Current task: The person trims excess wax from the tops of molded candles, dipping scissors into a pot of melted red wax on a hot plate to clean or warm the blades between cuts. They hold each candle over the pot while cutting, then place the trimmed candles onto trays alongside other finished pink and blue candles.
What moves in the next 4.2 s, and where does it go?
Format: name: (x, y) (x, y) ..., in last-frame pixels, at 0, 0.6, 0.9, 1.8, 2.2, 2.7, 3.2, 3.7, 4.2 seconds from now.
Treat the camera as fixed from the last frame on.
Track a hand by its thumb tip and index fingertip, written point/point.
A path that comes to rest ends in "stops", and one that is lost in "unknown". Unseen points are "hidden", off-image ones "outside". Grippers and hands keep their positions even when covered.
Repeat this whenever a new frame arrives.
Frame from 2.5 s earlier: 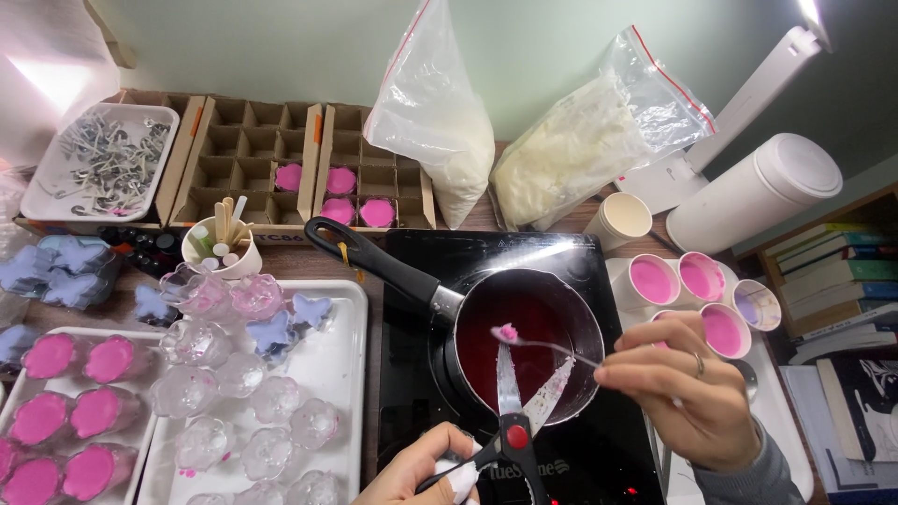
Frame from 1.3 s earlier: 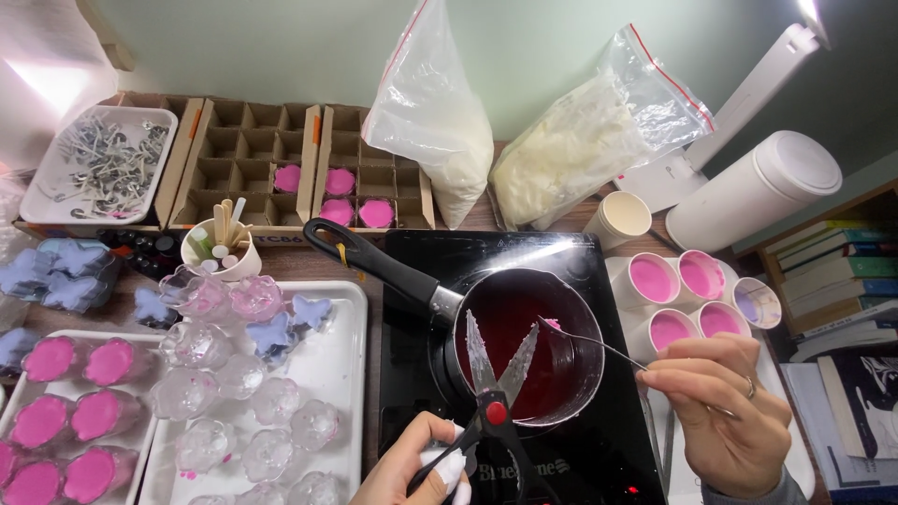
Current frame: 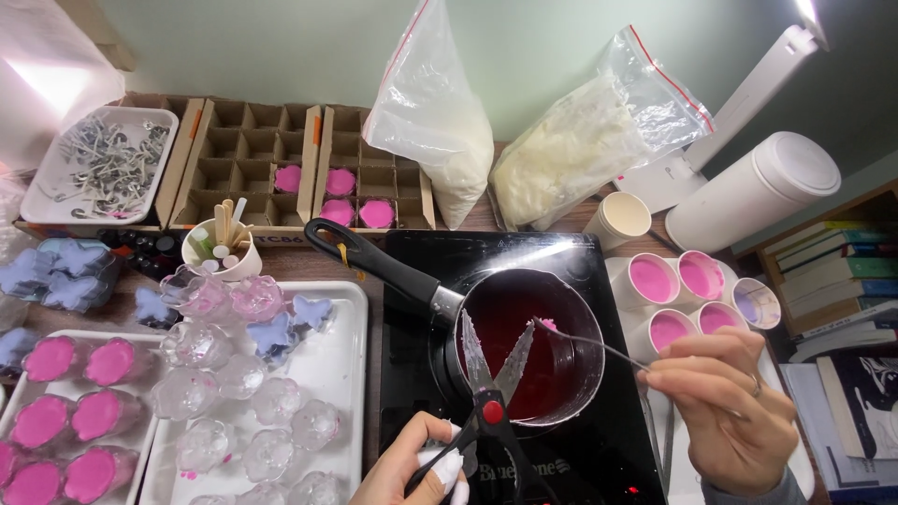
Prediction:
black scissors with red pivot: (491, 411) (493, 413) (495, 414) (498, 412) (496, 414) (492, 406) (496, 410) (504, 415) (510, 418)
small long-handled metal spoon: (629, 359) (630, 357) (622, 359) (634, 345) (637, 341) (627, 405) (635, 382) (625, 365) (620, 338)
crumpled white tissue: (442, 466) (446, 466) (447, 468) (448, 467) (448, 468) (447, 462) (448, 464) (454, 469) (486, 493)
left hand: (455, 455)/(458, 445) (455, 459)/(459, 444) (458, 458)/(460, 447) (462, 460)/(461, 447) (462, 461)/(462, 451) (458, 452)/(462, 444) (462, 456)/(465, 448) (465, 459)/(468, 451) (491, 489)/(472, 456)
right hand: (659, 382)/(653, 374) (660, 377)/(655, 368) (646, 390)/(643, 379) (666, 354)/(656, 346) (670, 353)/(655, 344) (665, 416)/(654, 413) (686, 388)/(667, 384) (672, 366)/(654, 368) (649, 354)/(637, 348)

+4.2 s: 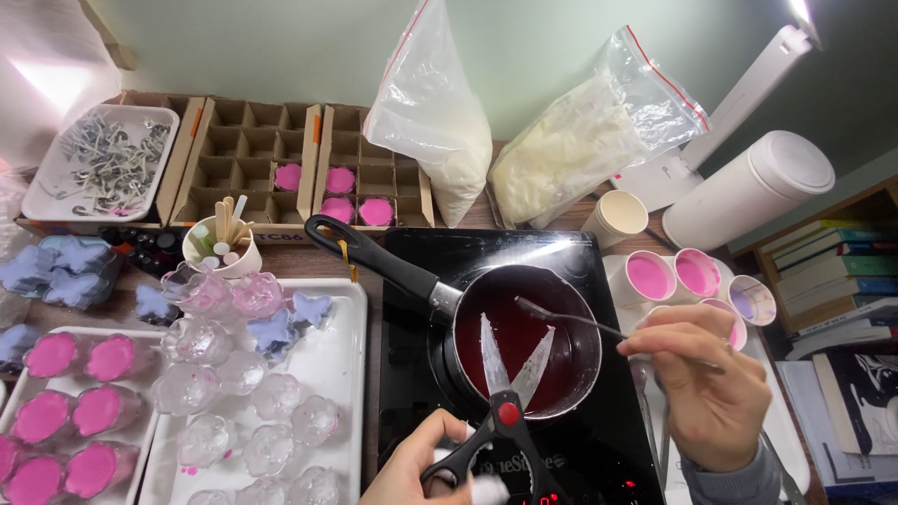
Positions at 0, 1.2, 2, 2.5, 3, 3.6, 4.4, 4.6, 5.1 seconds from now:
black scissors with red pivot: (508, 414) (468, 387) (464, 386) (463, 388) (460, 388) (473, 397) (487, 409) stops
small long-handled metal spoon: (615, 332) (636, 408) (634, 368) (623, 370) (624, 375) (637, 363) (629, 343) (611, 393) (622, 356)
crumpled white tissue: (484, 488) (495, 447) (483, 443) (483, 446) (481, 446) (491, 452) (500, 477) stops
left hand: (489, 484)/(470, 452) (464, 428)/(508, 449) (463, 430)/(495, 451) (462, 432)/(494, 451) (458, 432)/(492, 451) (475, 439)/(501, 461) (480, 454)/(512, 483) stops
right hand: (642, 348)/(631, 342) (697, 426)/(677, 414) (667, 376)/(652, 371) (657, 378)/(644, 376) (656, 386)/(643, 383) (674, 375)/(658, 369) (661, 348)/(647, 340) (648, 400)/(639, 394) (654, 365)/(642, 359)

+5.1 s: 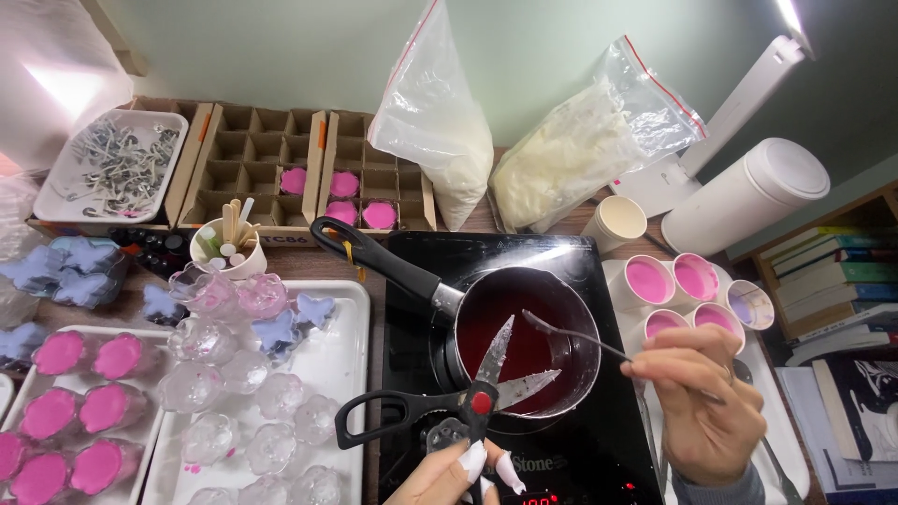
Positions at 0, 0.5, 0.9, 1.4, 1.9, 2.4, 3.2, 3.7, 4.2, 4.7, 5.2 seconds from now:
small long-handled metal spoon: (617, 352) (597, 390) (600, 387) (589, 363) (619, 333) (614, 325) (618, 336) (615, 327) (611, 346) (603, 374) (602, 365)
right hand: (648, 360)/(637, 355) (624, 415)/(618, 404) (628, 402)/(622, 392) (603, 392)/(593, 379) (650, 348)/(640, 345) (648, 325)/(633, 327) (662, 338)/(644, 335) (649, 330)/(636, 329) (644, 353)/(630, 347) (645, 380)/(631, 374) (640, 374)/(629, 369)

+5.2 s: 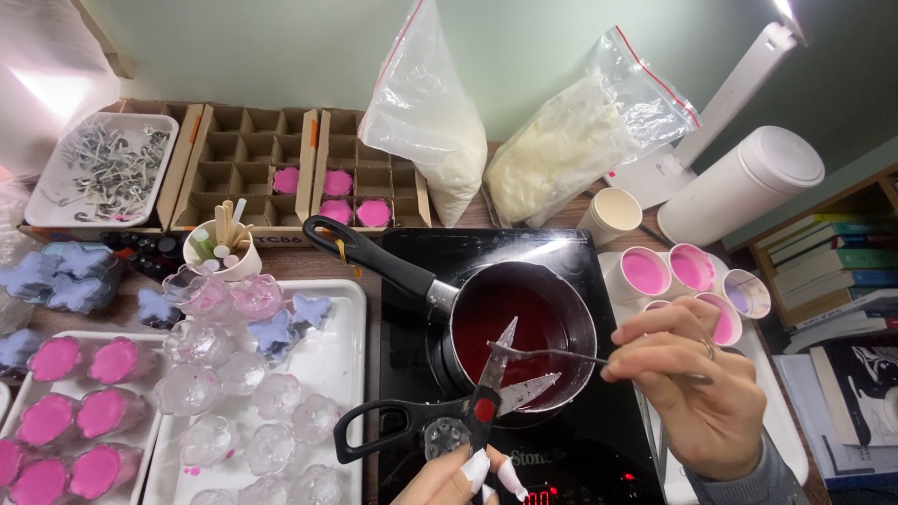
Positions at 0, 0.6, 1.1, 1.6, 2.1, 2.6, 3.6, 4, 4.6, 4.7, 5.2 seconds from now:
black scissors with red pivot: (483, 408) (490, 412) (465, 403) (449, 393) (446, 395) (445, 393) (444, 391) (444, 391) (437, 387) stops
small long-handled metal spoon: (596, 359) (586, 356) (601, 310) (585, 324) (581, 306) (559, 368) (588, 330) (561, 309) (584, 326) (579, 312) (547, 362)
crumpled white tissue: (497, 474) (498, 476) (480, 466) (467, 454) (466, 454) (465, 452) (465, 451) (465, 452) (461, 447) stops
left hand: (477, 450)/(506, 483) (484, 459)/(506, 484) (461, 449)/(488, 473) (444, 437)/(476, 463) (443, 436)/(474, 459) (441, 438)/(475, 462) (438, 436)/(476, 457) (443, 436)/(477, 457) (438, 431)/(474, 452) stops
right hand: (634, 368)/(623, 363) (620, 369)/(612, 363) (632, 313)/(621, 304) (603, 305)/(590, 311) (603, 291)/(597, 294) (574, 371)/(565, 370) (610, 312)/(598, 314) (567, 295)/(559, 289) (594, 323)/(588, 324) (597, 309)/(587, 308) (567, 362)/(551, 361)

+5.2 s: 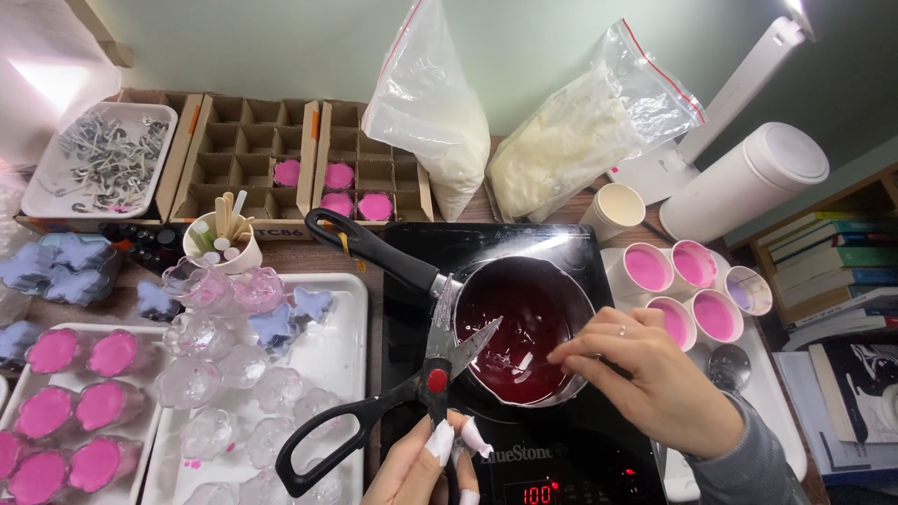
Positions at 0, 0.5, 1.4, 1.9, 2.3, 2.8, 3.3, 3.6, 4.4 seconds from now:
black scissors with red pivot: (436, 380) (437, 382) (439, 382) (438, 382) (443, 383) (444, 385) (443, 386) (445, 386) (464, 389)
small long-handled metal spoon: (553, 359) (536, 324) (582, 335) (536, 326) (579, 345) (587, 335) (608, 342) (606, 353) (617, 352)
crumpled white tissue: (463, 439) (463, 441) (464, 440) (463, 441) (468, 442) (469, 444) (470, 446) (472, 448) (496, 448)
left hand: (437, 425)/(474, 445) (439, 426)/(475, 446) (438, 427)/(475, 445) (439, 427)/(475, 445) (443, 429)/(479, 446) (444, 432)/(480, 447) (445, 431)/(480, 451) (448, 432)/(482, 452) (474, 434)/(509, 451)
right hand: (573, 359)/(556, 358) (560, 333)/(547, 321) (608, 324)/(595, 324) (557, 328)/(543, 318) (589, 351)/(583, 344) (607, 351)/(599, 338) (634, 357)/(623, 344) (633, 367)/(626, 356) (660, 371)/(650, 354)

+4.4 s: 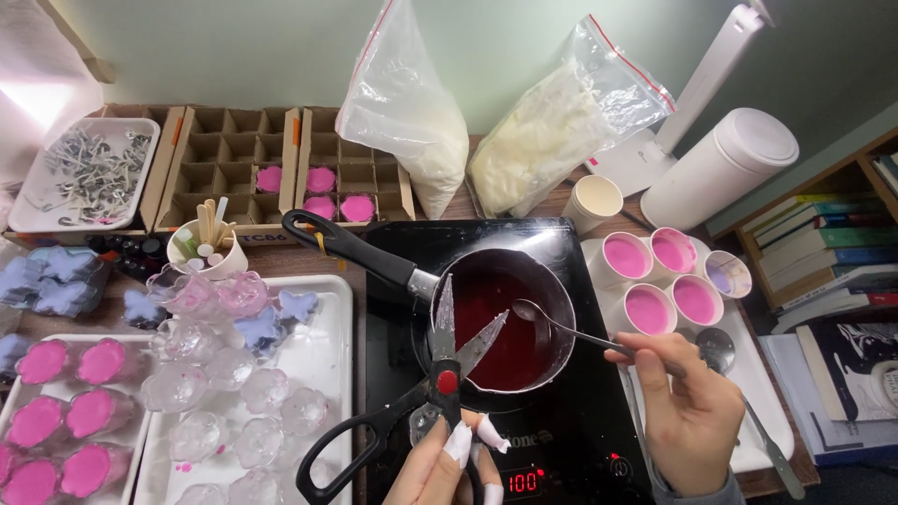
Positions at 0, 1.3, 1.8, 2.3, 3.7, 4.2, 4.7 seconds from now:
black scissors with red pivot: (446, 382) (622, 433) (631, 433) (632, 432) (470, 420) (412, 417) (396, 403)
small long-handled metal spoon: (595, 339) (711, 396) (683, 400) (643, 392) stops
crumpled white tissue: (478, 438) (667, 494) (678, 491) (679, 489) (481, 475) (380, 493) (371, 478)
left hand: (456, 424)/(492, 440) (649, 475)/(674, 493) (665, 478)/(688, 494) (665, 480)/(685, 490) (499, 482)/(494, 433) (374, 479)/(396, 468) (366, 463)/(383, 451)
right hand: (631, 354)/(622, 338) (769, 427)/(751, 414) (715, 416)/(705, 404) (696, 419)/(692, 411) (559, 450)/(526, 469) (510, 448)/(495, 478) (456, 479)/(453, 498)

